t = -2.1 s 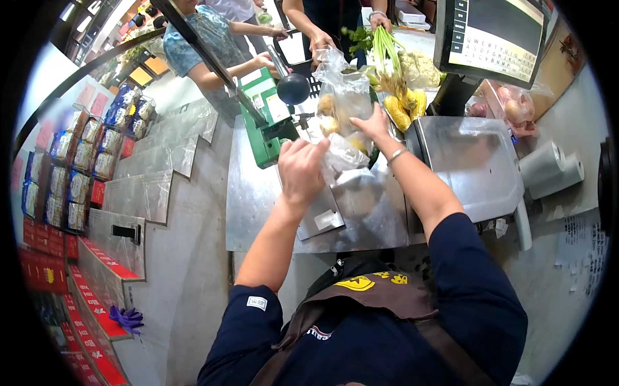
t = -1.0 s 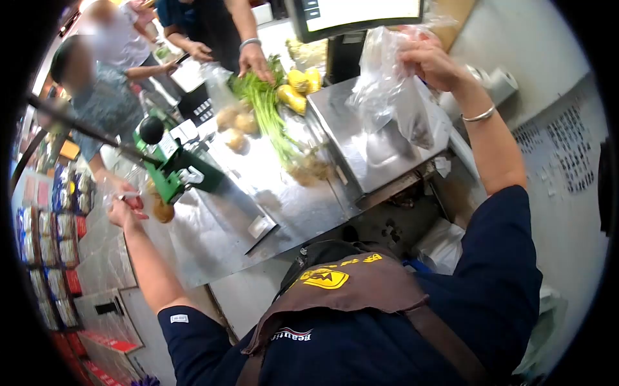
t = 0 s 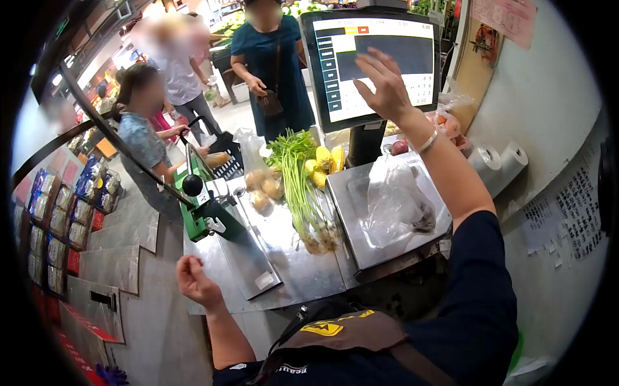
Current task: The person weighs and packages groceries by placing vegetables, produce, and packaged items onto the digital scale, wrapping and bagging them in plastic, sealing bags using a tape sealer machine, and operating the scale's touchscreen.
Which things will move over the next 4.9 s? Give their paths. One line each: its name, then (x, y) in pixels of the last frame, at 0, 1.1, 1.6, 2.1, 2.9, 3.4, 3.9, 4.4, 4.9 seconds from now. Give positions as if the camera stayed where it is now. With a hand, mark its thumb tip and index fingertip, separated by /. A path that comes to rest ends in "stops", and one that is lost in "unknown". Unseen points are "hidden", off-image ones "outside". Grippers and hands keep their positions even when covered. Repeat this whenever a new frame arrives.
clear bag of dark produce: (399, 201) (399, 201) (399, 201) (400, 192) (270, 216) (207, 233) (210, 238) (204, 241) (223, 215)
clear bag of potatoes: (261, 183) (261, 183) (261, 183) (261, 183) (261, 183) (261, 183) (261, 183) (261, 183) (250, 175)
green bag sealer's lever with black knob: (192, 184) (192, 184) (192, 184) (192, 184) (192, 184) (192, 184) (225, 244) (194, 183) (194, 183)
left hand: (189, 260)/(192, 257) (403, 280)/(399, 257) (425, 225)/(403, 222) (407, 184)/(397, 192) (266, 225)/(264, 212) (181, 213)/(180, 211) (185, 211)/(184, 210) (194, 209)/(194, 207) (219, 205)/(221, 207)
right hand: (358, 81)/(359, 62) (454, 231)/(454, 223) (429, 193)/(428, 196) (419, 187)/(415, 169) (251, 243)/(242, 225) (216, 235)/(214, 224) (217, 240)/(226, 246) (248, 186)/(255, 188) (235, 143)/(237, 147)

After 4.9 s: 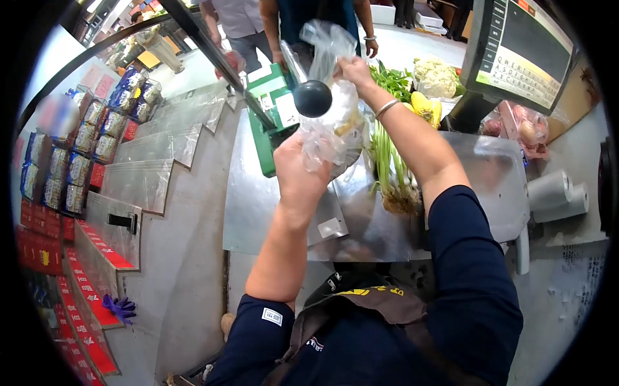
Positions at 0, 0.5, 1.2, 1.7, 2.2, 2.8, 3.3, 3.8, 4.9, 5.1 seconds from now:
clear bag of dark produce: (331, 154) (371, 177) (349, 144) (339, 137) (342, 134) (342, 134) (342, 134) (342, 134) hidden hidden
clear bag of potatoes: (340, 101) (490, 142) (508, 198) (506, 194) (506, 194) (506, 194) (506, 194) (509, 198) (310, 180) (290, 184)
white price label: hidden hidden hidden (351, 139) (378, 149) (378, 149) (378, 149) hidden hidden hidden
white price label: hidden hidden hidden hidden hidden hidden (534, 230) (514, 213) (304, 193) (280, 197)
left hand: (329, 139)/(330, 141) (362, 148)/(358, 143) (335, 120)/(331, 120) (330, 123)/(327, 126) (359, 196)/(358, 194) (480, 203)/(466, 176) (479, 204)/(463, 180) (531, 203)/(522, 157) (298, 125)/(293, 120) (248, 134)/(251, 137)
right hand: (335, 59)/(335, 65) (521, 29)/(517, 37) (535, 182)/(530, 167) (569, 103)/(570, 93) (566, 97)/(573, 77) (524, 233)/(523, 225) (537, 233)/(536, 233) (516, 213)/(541, 195) (305, 152)/(306, 145) (287, 161)/(289, 152)

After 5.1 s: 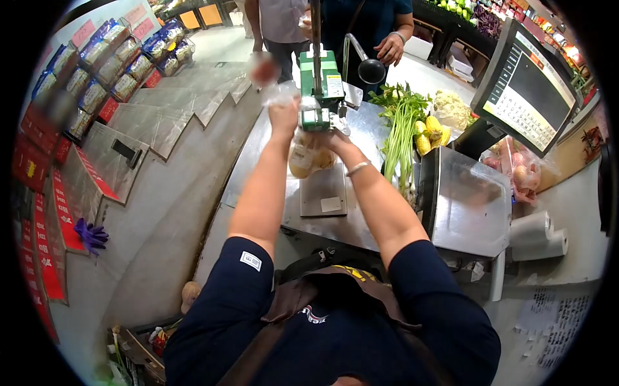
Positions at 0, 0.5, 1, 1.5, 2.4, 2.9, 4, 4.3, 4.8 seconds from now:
clear bag of potatoes: (309, 154) (322, 150) (317, 149) (361, 150) (366, 141) (366, 79) stops
bunch of leafy celery: (401, 135) (401, 135) (401, 135) (402, 138) (438, 110) (526, 183) (459, 226) (462, 235) (462, 235)
green bag sealer's lever with black knob: (371, 71) (376, 112) (368, 190) (373, 70) stops
left hand: (297, 94)/(298, 98) (300, 100)/(297, 97) (316, 99)/(317, 95) (367, 95)/(366, 92) (372, 139)/(357, 125) (521, 225)/(554, 122) (457, 258)/(441, 217) (466, 235)/(436, 217) (430, 226)/(407, 211)
right hand: (317, 131)/(319, 124) (361, 91)/(361, 100) (355, 183)/(352, 189) (381, 170)/(411, 153) (439, 126)/(438, 121) (560, 229)/(562, 214) (502, 198)/(498, 180) (518, 206)/(521, 185) (526, 163)/(531, 151)

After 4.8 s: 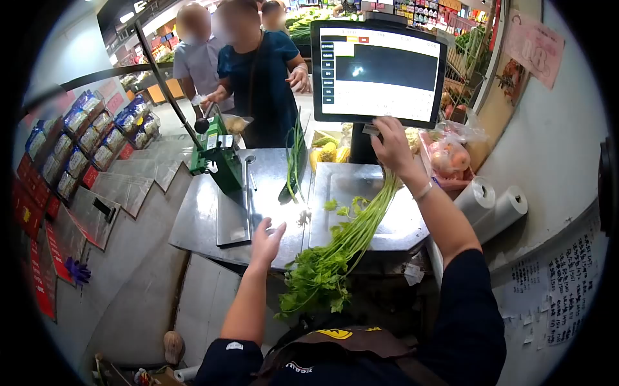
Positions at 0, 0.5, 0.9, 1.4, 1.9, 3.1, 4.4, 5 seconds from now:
bunch of leafy celery: (354, 234) (354, 234) (354, 234) (354, 234) (354, 234) (352, 222) (238, 213) (238, 213)
bunch of long green onions: (295, 162) (295, 162) (295, 162) (295, 162) (295, 162) (295, 162) (266, 173) (335, 213)
left hand: (283, 226)/(270, 219) (234, 260)/(232, 256) (257, 245)/(254, 240) (302, 236)/(298, 231) (299, 242)/(295, 237) (370, 214)/(365, 209) (269, 191)/(257, 149) (329, 227)/(327, 209)
right hand: (375, 136)/(376, 123) (339, 97)/(353, 73) (474, 247)/(473, 249) (436, 265)/(438, 259) (424, 257)/(428, 248) (463, 247)/(470, 242) (286, 196)/(290, 191) (393, 189)/(387, 187)

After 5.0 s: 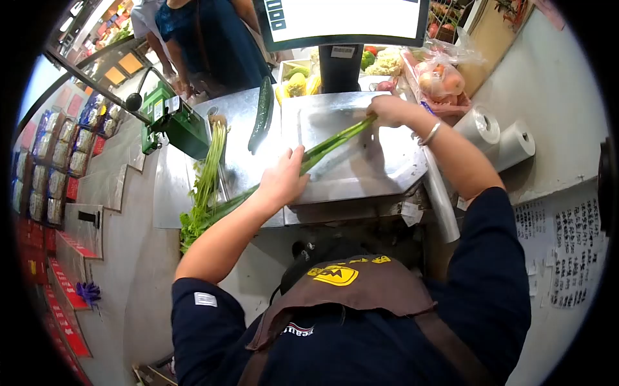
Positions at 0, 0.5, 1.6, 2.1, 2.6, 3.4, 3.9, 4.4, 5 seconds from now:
bunch of long green onions: (311, 157) (318, 157) (327, 150) (327, 150) (327, 150) (327, 150) (327, 150) (327, 150) (294, 105)
clear plastic produce bag: hidden hidden hidden hidden hidden (477, 195) (506, 289) (382, 215) (351, 191)
left hand: (305, 179)/(299, 157) (324, 162)/(290, 137) (297, 169)/(295, 158) (487, 117)/(483, 113) (458, 119)/(453, 130) (493, 148)/(495, 121) (503, 277)/(517, 259) (362, 182)/(358, 172) (299, 107)/(303, 105)
right hand: (378, 121)/(370, 118) (390, 108)/(385, 86) (425, 181)/(434, 176) (496, 143)/(500, 138) (500, 138)/(498, 133) (501, 209)/(500, 213) (541, 280)/(541, 273) (446, 174)/(442, 173) (349, 138)/(356, 139)

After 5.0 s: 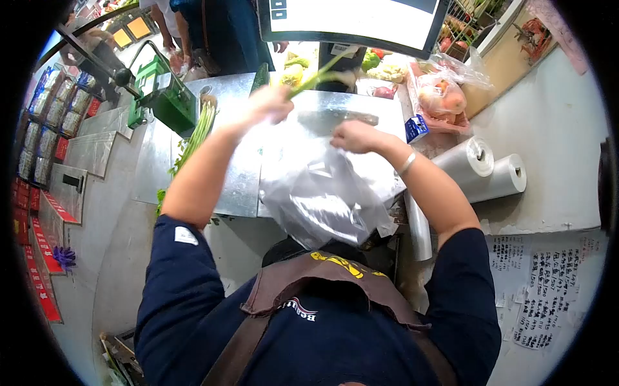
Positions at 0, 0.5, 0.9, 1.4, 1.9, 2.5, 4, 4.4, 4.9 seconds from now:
bunch of leafy celery: (196, 138) (196, 138) (196, 138) (196, 138) (191, 160) (175, 182) (305, 162) (300, 156) (303, 162)
bunch of long green onions: (282, 99) (301, 145) (308, 135) (286, 155) (296, 163) (296, 163) (296, 163) (315, 163) (322, 164)
clear plastic produce bag: (329, 193) (346, 153) (347, 144) (347, 144) (347, 144) (347, 144) (360, 154) (334, 126) (349, 126)
left hand: (285, 104)/(290, 101) (308, 145)/(309, 140) (351, 126)/(351, 123) (254, 116)/(245, 110) (196, 156)/(193, 153) (168, 208)/(168, 194) (346, 194)/(344, 194) (297, 132)/(290, 133) (339, 165)/(334, 149)
right hand: (332, 142)/(340, 143) (380, 147)/(377, 141) (408, 127)/(420, 84) (377, 132)/(363, 105) (385, 167)/(389, 143) (433, 163)/(440, 140) (385, 115)/(389, 124) (365, 124)/(364, 108) (355, 160)/(344, 146)

